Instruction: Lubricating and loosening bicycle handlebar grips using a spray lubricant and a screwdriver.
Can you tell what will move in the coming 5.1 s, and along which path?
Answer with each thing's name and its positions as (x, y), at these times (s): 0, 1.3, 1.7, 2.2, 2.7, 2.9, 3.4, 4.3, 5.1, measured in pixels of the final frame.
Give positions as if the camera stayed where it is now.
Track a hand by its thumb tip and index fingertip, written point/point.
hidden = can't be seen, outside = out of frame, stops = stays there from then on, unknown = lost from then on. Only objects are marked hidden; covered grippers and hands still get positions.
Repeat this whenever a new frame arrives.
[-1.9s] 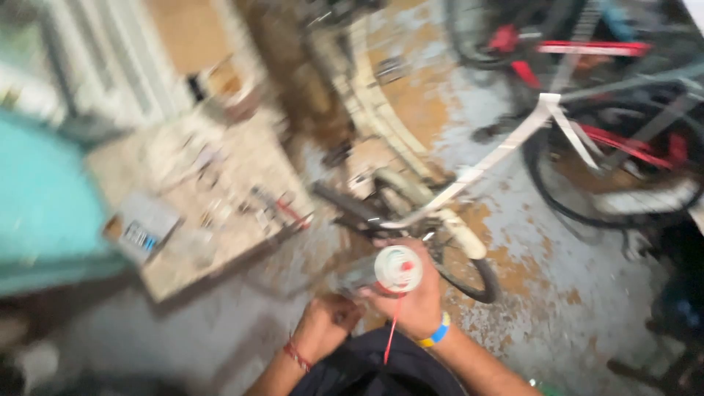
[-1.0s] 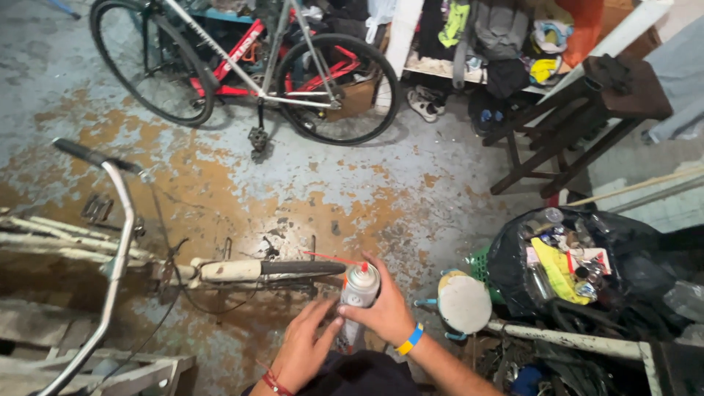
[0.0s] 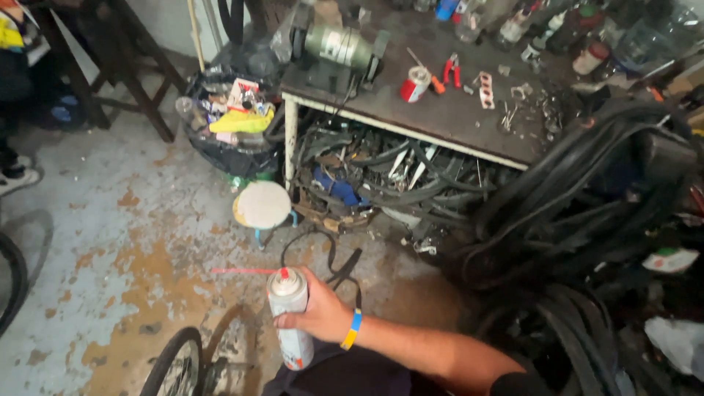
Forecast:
spray lubricant can with red straw: (290, 317) (316, 298) (317, 290) (311, 283) (259, 358) outside outside outside outside
yellow-handled screwdriver: hidden hidden (312, 366) (298, 366) outside outside outside outside outside
left hand: outside/(270, 395) (328, 369)/(324, 374) (317, 380)/(314, 373) (304, 369)/(304, 362) outside/(220, 383) outside outside outside outside
right hand: (277, 324)/(284, 281) (317, 316)/(292, 278) (315, 306)/(293, 270) (311, 296)/(286, 260) (265, 362)/(224, 336) outside outside outside outside

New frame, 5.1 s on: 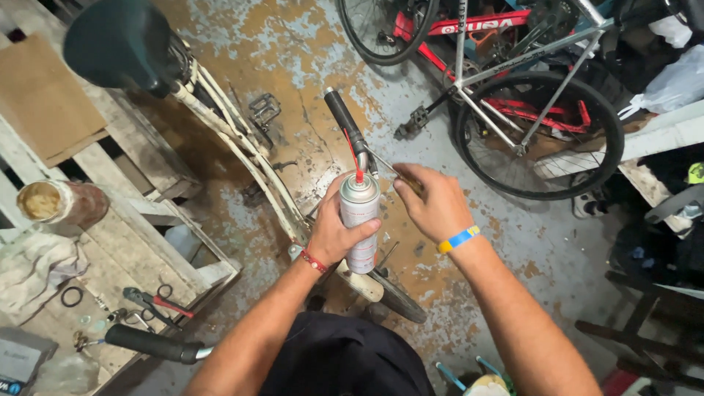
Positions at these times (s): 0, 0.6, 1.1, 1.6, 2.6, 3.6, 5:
spray lubricant can with red straw: (360, 220) (361, 209) (363, 201) (366, 202) (367, 203) (362, 206) (348, 203)
yellow-handled screwdriver: (401, 176) (389, 151) (393, 142) (384, 127) (386, 137) (370, 150) (348, 151)
cream bicycle with chrome handlebar: (253, 165) (261, 173) (265, 176) (265, 175) (268, 182) (266, 184) (259, 176)
left hand: (378, 225)/(363, 184) (380, 212)/(357, 161) (381, 201)/(359, 159) (384, 200)/(361, 159) (385, 202)/(358, 163) (381, 204)/(349, 161) (365, 211)/(339, 163)
right hand: (397, 182)/(394, 167) (390, 155)/(388, 150) (394, 146)/(395, 139) (388, 128)/(385, 127) (385, 146)/(385, 140) (375, 160)/(373, 152) (352, 157)/(350, 147)

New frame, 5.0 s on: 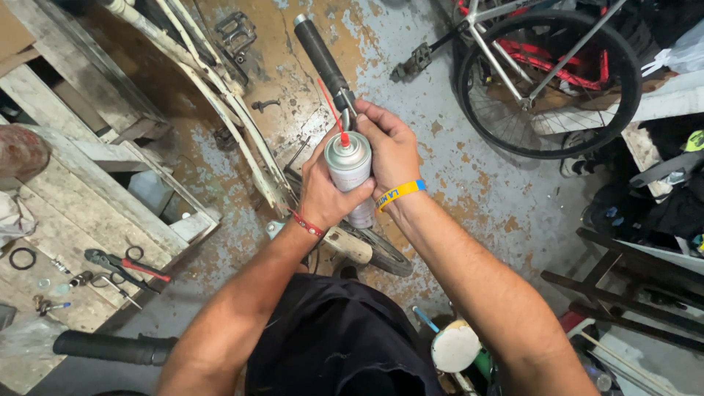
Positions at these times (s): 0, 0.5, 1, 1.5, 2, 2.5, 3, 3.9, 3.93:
spray lubricant can with red straw: (352, 176) (351, 182) (352, 179) (347, 195) (343, 181) (347, 189) stops
yellow-handled screwdriver: (354, 110) (358, 111) (357, 110) (354, 118) (361, 120) (363, 122) (365, 114) (363, 107) (363, 106)
cream bicycle with chrome handlebar: (236, 121) (240, 120) (236, 121) (226, 116) (210, 124) (198, 111) (193, 115) (187, 110) (186, 110)
left hand: (373, 187)/(343, 125) (372, 188)/(342, 126) (376, 192)/(350, 130) (361, 187)/(353, 155) (366, 191)/(341, 121) (369, 199)/(348, 122) (364, 199)/(343, 127) stops
right hand: (359, 118)/(356, 103) (364, 115)/(361, 100) (365, 116)/(364, 101) (360, 122)/(358, 109) (360, 127)/(358, 106) (373, 129)/(362, 113) (376, 124)/(367, 110) stops

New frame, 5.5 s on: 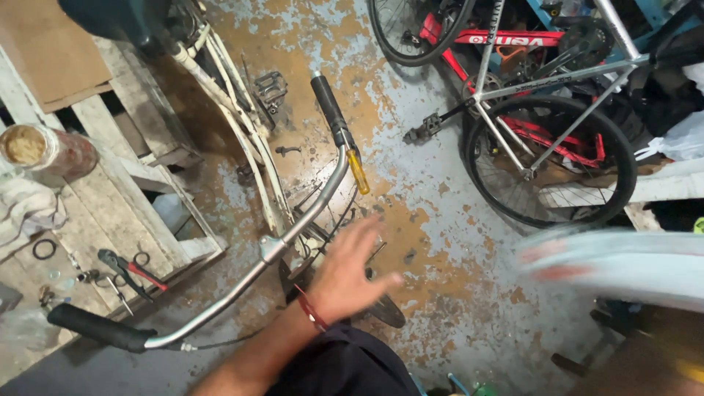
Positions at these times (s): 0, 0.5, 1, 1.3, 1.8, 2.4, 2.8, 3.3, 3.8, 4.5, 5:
spray lubricant can with red straw: (621, 267) (420, 202) (384, 182) (386, 180) (382, 171) (371, 165) (371, 164) (371, 165) (374, 170) (447, 271) (450, 353)
yellow-handled screwdriver: (354, 163) (354, 163) (356, 160) (356, 162) (355, 164) (356, 166) (356, 165) (356, 166) (357, 166) (359, 167) (362, 175)
cream bicycle with chrome handlebar: (262, 165) (265, 166) (271, 163) (274, 163) (276, 157) (275, 157) stops
left hand: (405, 279)/(391, 225) (372, 198)/(352, 175) (371, 188)/(357, 182) (367, 188)/(353, 184) (365, 189)/(350, 187) (366, 189)/(351, 188) (365, 189)/(352, 190) (365, 189)/(351, 191) (365, 189)/(351, 191) (365, 190)/(352, 187) (416, 369)/(419, 327)
right hand: (599, 289)/(620, 257) (397, 205)/(417, 162) (376, 197)/(376, 163) (377, 197)/(375, 167) (373, 191)/(370, 160) (361, 181)/(354, 153) (359, 181)/(354, 153) (360, 181)/(355, 155) (363, 184)/(360, 159) (433, 268)/(467, 241) (438, 359)/(475, 324)

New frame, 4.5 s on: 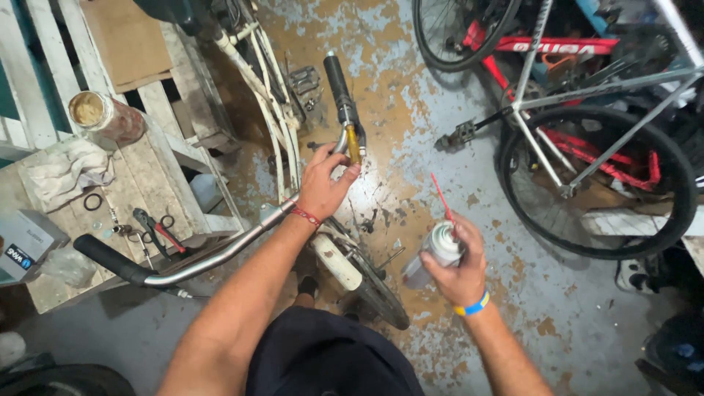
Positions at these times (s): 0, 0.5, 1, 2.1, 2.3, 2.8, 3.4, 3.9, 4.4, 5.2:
spray lubricant can with red straw: (433, 254) (423, 336) (425, 338) (530, 325) (529, 326) (542, 233) (655, 118) (615, 62) outside outside
yellow-handled screwdriver: (352, 140) (351, 145) (351, 145) (420, 254) (432, 272) (519, 220) (675, 67) (622, 0) outside outside
cream bicycle with chrome handlebar: (283, 143) (287, 140) (287, 140) (287, 140) (287, 140) (287, 140) (287, 140) (298, 125) (307, 109) (318, 98)
left hand: (360, 165)/(350, 165) (392, 353)/(403, 312) (377, 243)/(382, 234) (382, 184)/(384, 199) (429, 263)/(431, 275) (511, 218)/(498, 195) (415, 106)/(401, 116) (354, 86)/(349, 103) (374, 95)/(367, 106) (368, 88)/(355, 106)
right hand: (420, 251)/(455, 225) (412, 341)/(452, 309) (409, 342)/(462, 304) (521, 329)/(537, 275) (521, 338)/(530, 269) (549, 245)/(515, 194) (672, 115)/(606, 90) (630, 56)/(577, 36) outside outside

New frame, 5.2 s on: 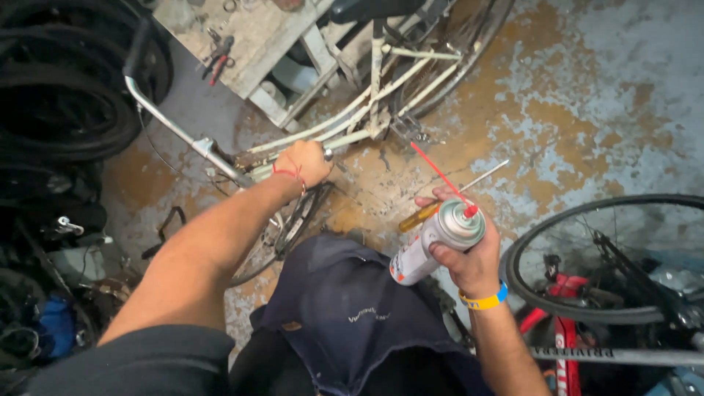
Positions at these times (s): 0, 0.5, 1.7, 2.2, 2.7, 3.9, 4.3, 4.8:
spray lubricant can with red straw: (437, 242) (426, 235) (338, 162) (311, 158) (309, 158) (299, 155) stops
yellow-handled screwdriver: (449, 198) (433, 192) (339, 79) (344, 111) (335, 111) (334, 113) (326, 107) (344, 133)
cream bicycle with chrome handlebar: (341, 126) (339, 118) (265, 71) (306, 62) (313, 69) (314, 75) (305, 84) (312, 80)
left hand: (328, 161)/(316, 157) (318, 158)/(301, 157) (356, 172)/(325, 140) (336, 149)/(290, 141) (331, 147)/(292, 141) (324, 143)/(290, 145) stops
right hand: (427, 250)/(438, 197) (408, 247)/(416, 201) (334, 130)/(329, 95) (347, 116)/(339, 111) (340, 110)/(341, 112) (341, 113)/(347, 115) (332, 104)/(335, 105) (348, 125)/(351, 124)

